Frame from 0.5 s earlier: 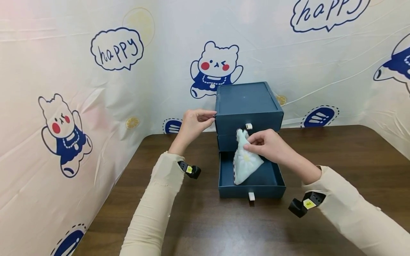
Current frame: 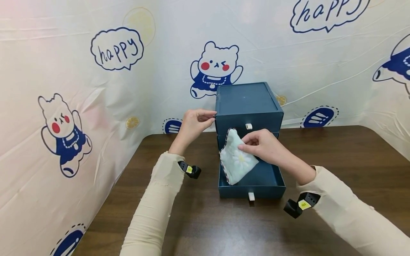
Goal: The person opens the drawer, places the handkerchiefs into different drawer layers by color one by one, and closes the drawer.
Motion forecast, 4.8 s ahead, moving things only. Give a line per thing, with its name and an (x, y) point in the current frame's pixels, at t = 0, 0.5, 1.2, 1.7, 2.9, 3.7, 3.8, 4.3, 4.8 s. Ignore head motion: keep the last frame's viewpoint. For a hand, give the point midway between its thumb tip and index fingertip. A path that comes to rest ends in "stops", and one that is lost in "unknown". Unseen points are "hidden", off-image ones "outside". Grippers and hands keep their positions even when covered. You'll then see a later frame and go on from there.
light blue daisy handkerchief with striped edge: (237, 159) (238, 161) (247, 168) (245, 172) stops
right hand: (234, 147) (237, 148) (244, 160) (249, 168) (253, 171) (257, 170) (258, 171) (259, 181) (258, 189)

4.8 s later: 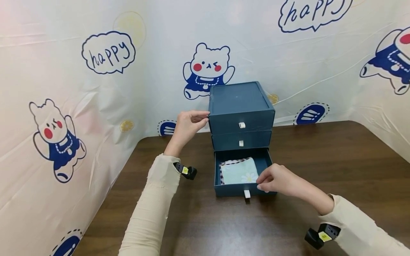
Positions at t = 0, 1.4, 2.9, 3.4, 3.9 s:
dark blue drawer with white pull tab: (246, 177) (246, 177) (246, 170) (244, 165) hidden
right hand: (252, 186) (245, 205) (243, 189) (241, 179) unknown

